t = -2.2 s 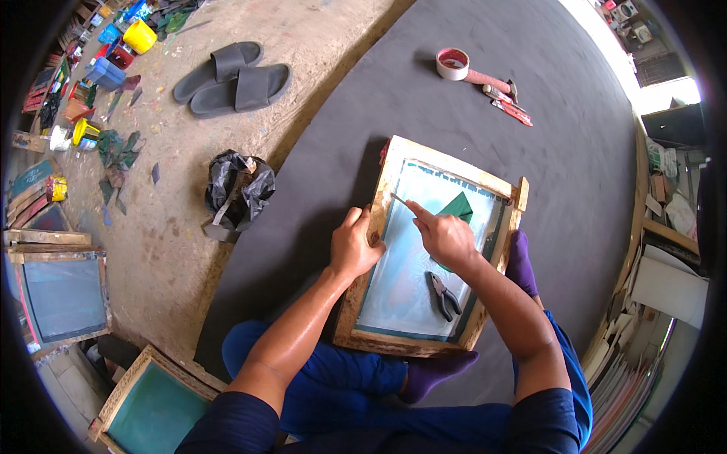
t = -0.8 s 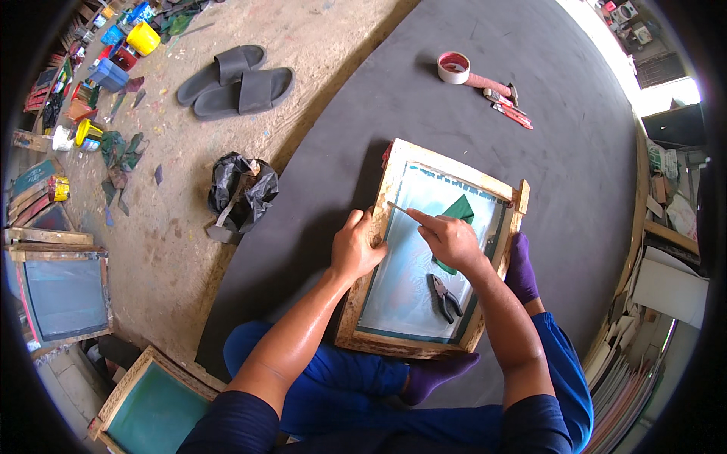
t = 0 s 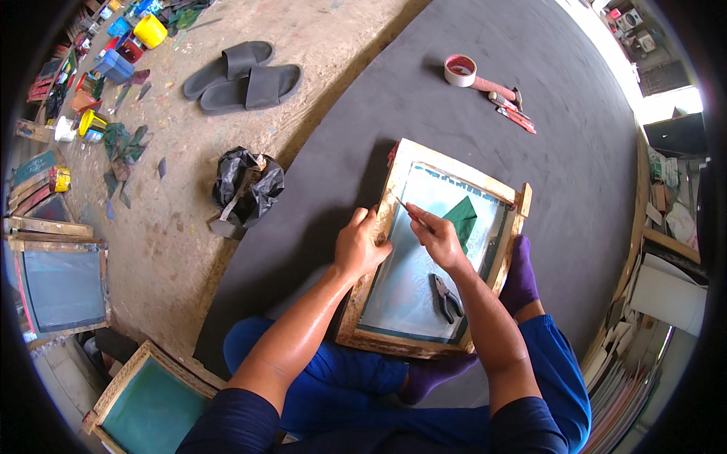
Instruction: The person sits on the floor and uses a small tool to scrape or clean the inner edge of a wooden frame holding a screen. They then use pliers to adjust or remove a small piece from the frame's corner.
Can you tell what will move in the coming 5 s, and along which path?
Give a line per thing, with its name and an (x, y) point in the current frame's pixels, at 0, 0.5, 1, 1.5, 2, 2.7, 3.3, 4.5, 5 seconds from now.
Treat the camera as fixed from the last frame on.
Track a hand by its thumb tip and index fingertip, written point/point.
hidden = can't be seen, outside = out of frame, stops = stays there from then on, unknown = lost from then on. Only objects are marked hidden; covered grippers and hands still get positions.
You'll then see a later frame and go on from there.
small red-handled screwdriver: (409, 209) (409, 188) (416, 211) (407, 179) (396, 180) (378, 197) (422, 212) (415, 198) (424, 196)
wooden frame with pale blue screen: (432, 253) (430, 253) (432, 256) (433, 258) (433, 258) (433, 258) (433, 258) (417, 256) (417, 255)
small pale scrap of tape: hidden hidden hidden (385, 177) (368, 126) hidden hidden hidden hidden
left hand: (387, 241)/(374, 211) (390, 239)/(375, 209) (381, 195)/(384, 187) (381, 173)/(380, 173) (365, 124)/(358, 125) (251, 186)/(247, 182) (342, 225)/(324, 220) (363, 242)/(355, 208) (378, 238)/(359, 210)
right hand: (414, 223)/(411, 206) (414, 207)/(412, 189) (414, 226)/(418, 207) (409, 196)/(406, 179) (402, 199)/(400, 179) (382, 213)/(381, 193) (419, 230)/(426, 221) (416, 215)/(419, 198) (425, 209)/(429, 198)

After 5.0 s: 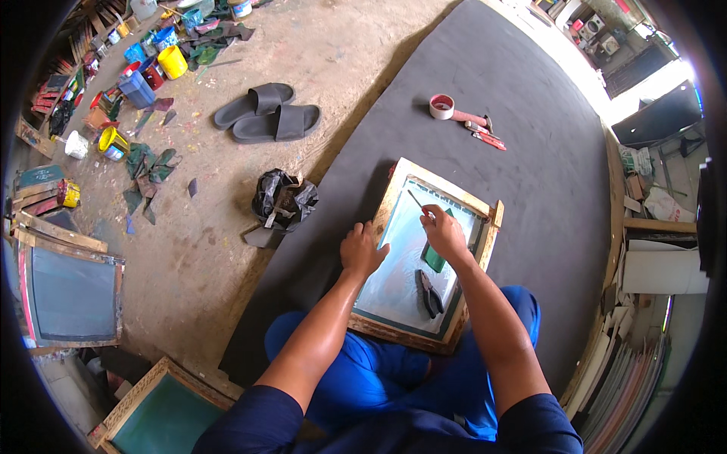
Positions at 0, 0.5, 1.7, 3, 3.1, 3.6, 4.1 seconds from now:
small red-handled screwdriver: (421, 208) (410, 205) (408, 208) (406, 212) (406, 213) (414, 206) (409, 202)
right hand: (423, 217)/(425, 210) (417, 218)/(412, 205) (417, 222)/(412, 209) (414, 223)/(410, 212) (415, 223)/(408, 216) (422, 218)/(415, 206) (420, 215)/(413, 204)

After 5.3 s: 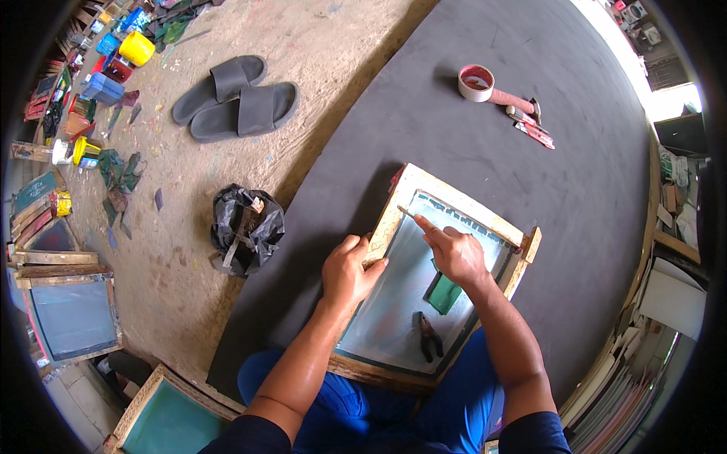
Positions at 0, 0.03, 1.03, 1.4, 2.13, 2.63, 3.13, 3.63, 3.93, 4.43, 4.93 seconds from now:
small red-handled screwdriver: (413, 216) (414, 216) (423, 217) (420, 217) (420, 217) (417, 216) (414, 215) (411, 209) (427, 224) (428, 207) (428, 207)
right hand: (433, 242)/(425, 224) (432, 241)/(424, 222) (434, 235)/(428, 217) (426, 236)/(422, 216) (429, 238)/(424, 217) (423, 241)/(422, 219) (425, 239)/(420, 217) (423, 237)/(417, 207) (437, 247)/(434, 218) (437, 218)/(436, 209) (435, 216)/(445, 227)

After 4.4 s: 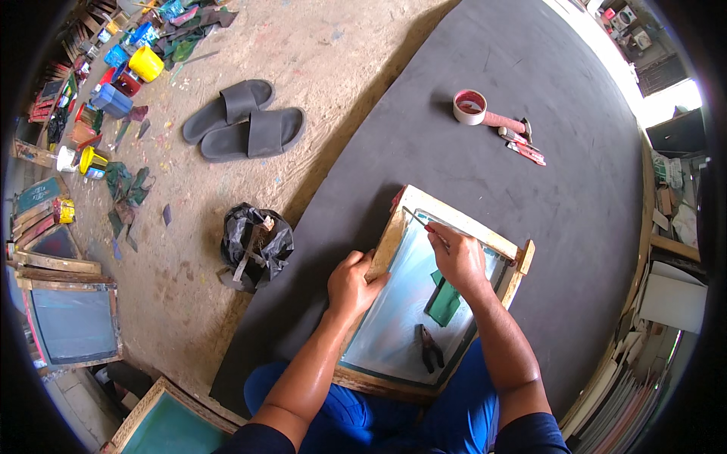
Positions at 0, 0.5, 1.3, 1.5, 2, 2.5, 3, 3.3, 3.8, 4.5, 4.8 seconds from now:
right hand: (434, 235)/(433, 227) (432, 233)/(442, 244) (427, 234)/(441, 241) (426, 232)/(440, 242) (428, 234)/(442, 240) (425, 231)/(435, 238) (426, 230)/(441, 233) (423, 229)/(433, 242) (431, 227)/(440, 245) (428, 235)/(443, 248) (426, 235)/(437, 246)

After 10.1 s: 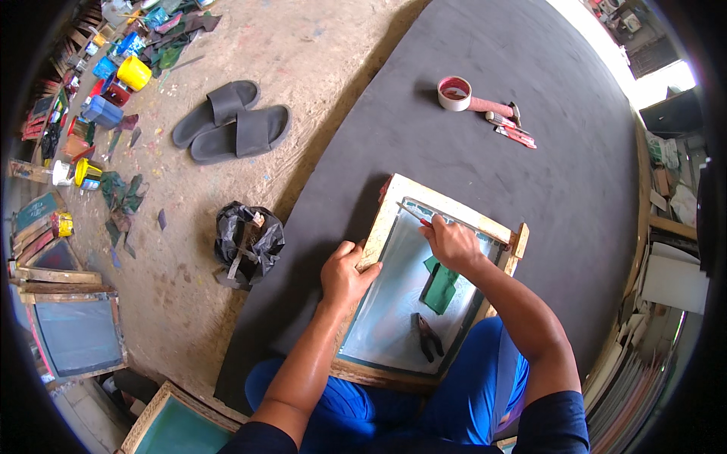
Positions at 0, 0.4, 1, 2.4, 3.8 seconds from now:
right hand: (422, 228)/(438, 237) (420, 225)/(428, 241) (424, 218)/(442, 227) (415, 216)/(426, 232) (422, 220)/(442, 231)

